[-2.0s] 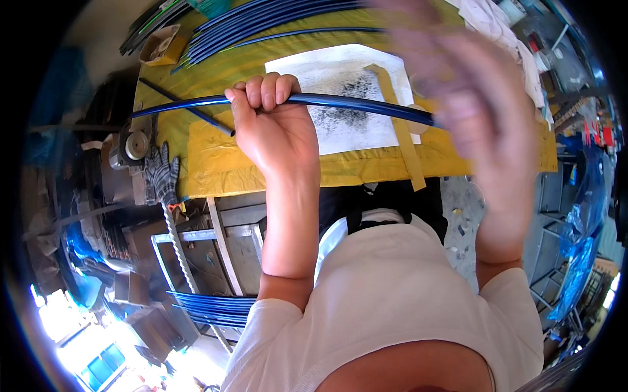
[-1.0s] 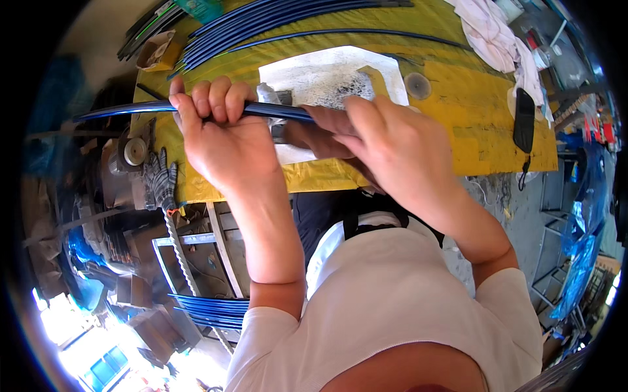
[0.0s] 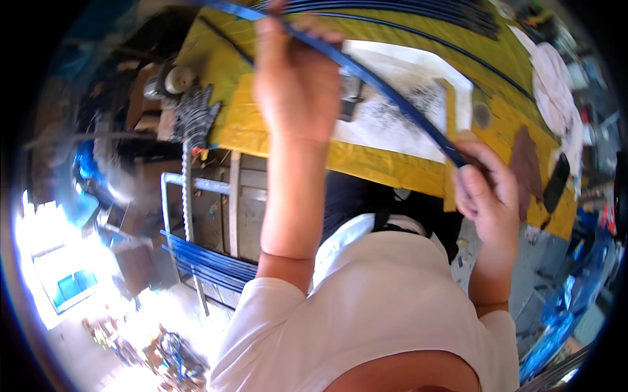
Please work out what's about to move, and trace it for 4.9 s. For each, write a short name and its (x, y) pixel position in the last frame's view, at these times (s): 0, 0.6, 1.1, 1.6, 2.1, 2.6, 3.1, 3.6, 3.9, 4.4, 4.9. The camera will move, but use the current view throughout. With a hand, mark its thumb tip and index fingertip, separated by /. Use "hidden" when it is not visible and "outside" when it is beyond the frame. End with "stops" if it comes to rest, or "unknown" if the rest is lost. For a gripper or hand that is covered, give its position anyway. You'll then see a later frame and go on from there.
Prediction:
blue rod section with grey end: (348, 65) (364, 53) (384, 112) (386, 110) (401, 108) (450, 142) hidden hidden hidden (251, 24) (324, 41)
thick dark blue rod section: (228, 41) (235, 55) (185, 24) (197, 10) (175, 15) outside (496, 185) (497, 75) (393, 69) (425, 154) (453, 175)
left hand: (260, 26)/(289, 1) (268, 67)/(259, 73) (204, 13)/(209, 13) outside/(216, 0) (204, 2)/outside outside (405, 192)/(391, 168) (452, 143)/(436, 50) (411, 76)/(435, 64) (233, 23)/(264, 15) (302, 23)/(337, 37)
right hand: (472, 168)/(457, 148) (518, 208)/(510, 200) (515, 247)/(509, 239) (511, 252)/(508, 239) (525, 253)/(518, 242) (510, 239)/(504, 215) (554, 189)/(576, 167) (505, 209)/(510, 213) (477, 203)/(487, 195) (490, 242)/(487, 246) (479, 232)/(490, 232)

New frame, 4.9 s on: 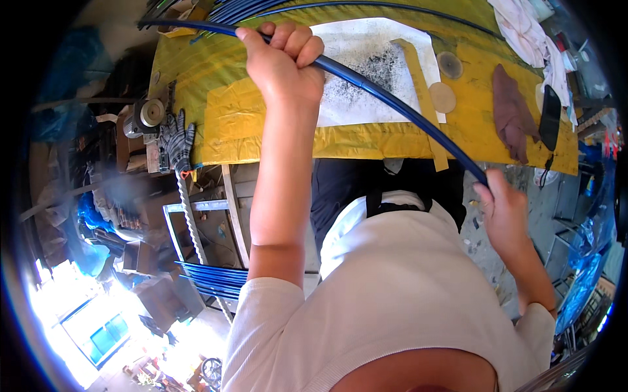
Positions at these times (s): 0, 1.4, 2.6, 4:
blue rod section with grey end: (260, 37) (195, 74) (200, 90) (469, 118)
thick dark blue rod section: (432, 130) (456, 131) (438, 139) (579, 66)
left hand: (236, 28)/(270, 29) (158, 85)/(165, 64) (161, 87)/(178, 85) (427, 102)/(436, 130)
right hand: (477, 184)/(488, 181) (529, 174)/(540, 158) (533, 177)/(542, 173) unknown

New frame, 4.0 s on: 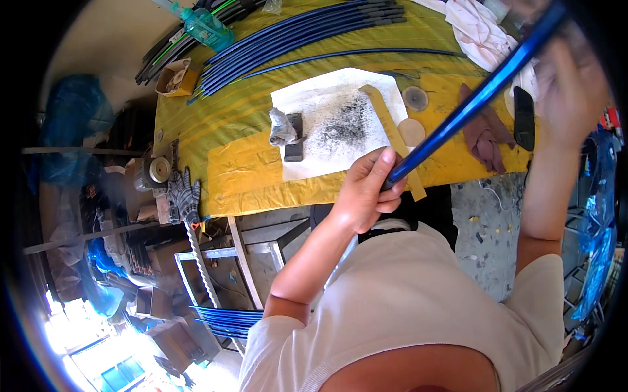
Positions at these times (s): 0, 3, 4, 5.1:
blue rod section with grey end: (422, 152) (427, 186) hidden hidden
thick dark blue rod section: (515, 64) hidden (144, 161) (137, 160)
thin blue rod with green tip: (348, 52) (348, 52) (337, 61) (346, 113)
left hand: (381, 148)/(395, 169) (424, 207)/(430, 192) (205, 196)/(215, 189) (143, 141)/(153, 143)

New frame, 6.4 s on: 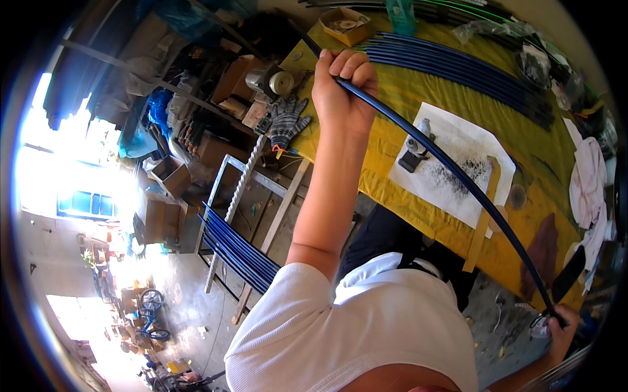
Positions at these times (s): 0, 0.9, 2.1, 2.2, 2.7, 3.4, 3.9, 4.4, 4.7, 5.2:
thick dark blue rod section: (316, 49) (297, 70) (434, 97) (420, 117) (352, 133) (230, 225) (260, 262) (256, 262) (248, 257) (254, 254)
thin blue rod with green tip: (466, 181) (469, 196) hidden hidden (513, 239) hidden hidden hidden hidden hidden
left hand: (323, 47)/(330, 62) (307, 59)/(320, 70) (398, 110)/(420, 86) (422, 118)/(430, 100) (347, 126)/(354, 111) (268, 240)/(265, 231) (260, 259)/(255, 262) (259, 262)/(252, 260) (264, 262)/(252, 259) (257, 256)/(244, 256)
right hand: (552, 321)/(560, 307) (556, 331)/(562, 314) (498, 209)/(499, 181) (488, 205)/(493, 175) (575, 266)/(567, 246) (363, 233)/(353, 227) (432, 192)/(421, 195) (429, 210)/(421, 216) (427, 219)/(420, 223) (453, 228)/(450, 230)

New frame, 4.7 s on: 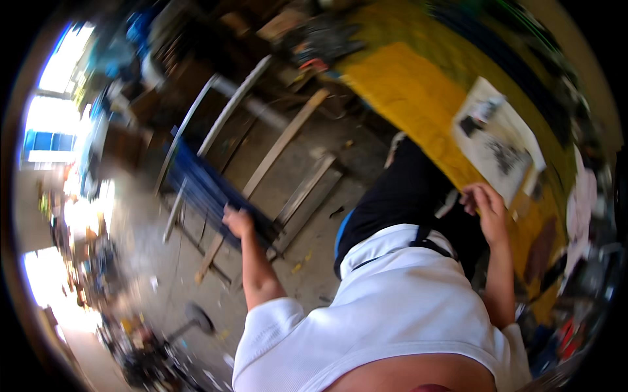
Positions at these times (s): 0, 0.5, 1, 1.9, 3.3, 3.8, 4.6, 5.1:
thick dark blue rod section: hidden hidden (505, 74) (501, 54) (399, 18) stops
blue rod section with grey end: hidden hidden hidden hidden (497, 85) (510, 63) (426, 11) (486, 77)
thin blue rod with green tip: hidden hidden hidden hidden outside (475, 14) (512, 150) (520, 124)
left hand: (242, 208)/(227, 204) (234, 201)/(218, 199) (228, 162)/(225, 156) (510, 111)/(488, 69) (437, 34)/(421, 16) (560, 107)/(560, 105) outside (500, 73)/(506, 81)
right hand: (478, 189)/(467, 192) (496, 204)/(491, 206) (560, 152)/(564, 146) (553, 190)/(553, 184) (540, 263)/(538, 259) (542, 213)/(533, 209) (556, 245)/(556, 244) (552, 190)/(558, 163)

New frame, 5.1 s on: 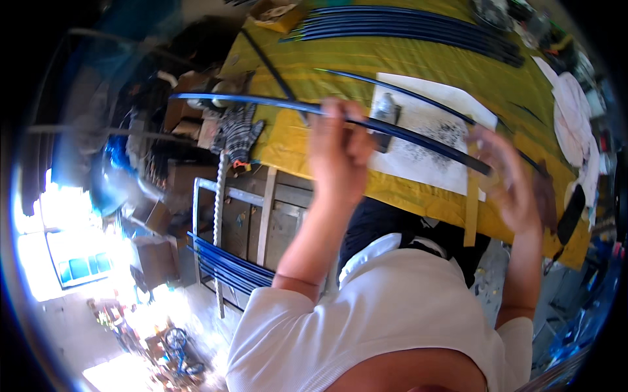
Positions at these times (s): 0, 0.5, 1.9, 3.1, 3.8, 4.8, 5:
blue rod section with grey end: (334, 112) (348, 125) (340, 102) (353, 102) stops
yellow-backed sandpaper strip: (472, 191) (472, 191) (472, 191) (497, 196) (491, 175) (493, 175) (477, 166)
left hand: (330, 108)/(344, 108) (332, 116)/(345, 117) (298, 89)/(302, 89) (470, 218)/(468, 166) (455, 185)/(458, 174) (498, 185)/(497, 180) (475, 175)/(476, 170)
right hand: (485, 173)/(483, 133) (462, 184)/(456, 165) (496, 162)/(499, 148) (522, 201)/(529, 154) (484, 179)/(492, 168) (518, 246)/(537, 221) (487, 175)/(490, 159)

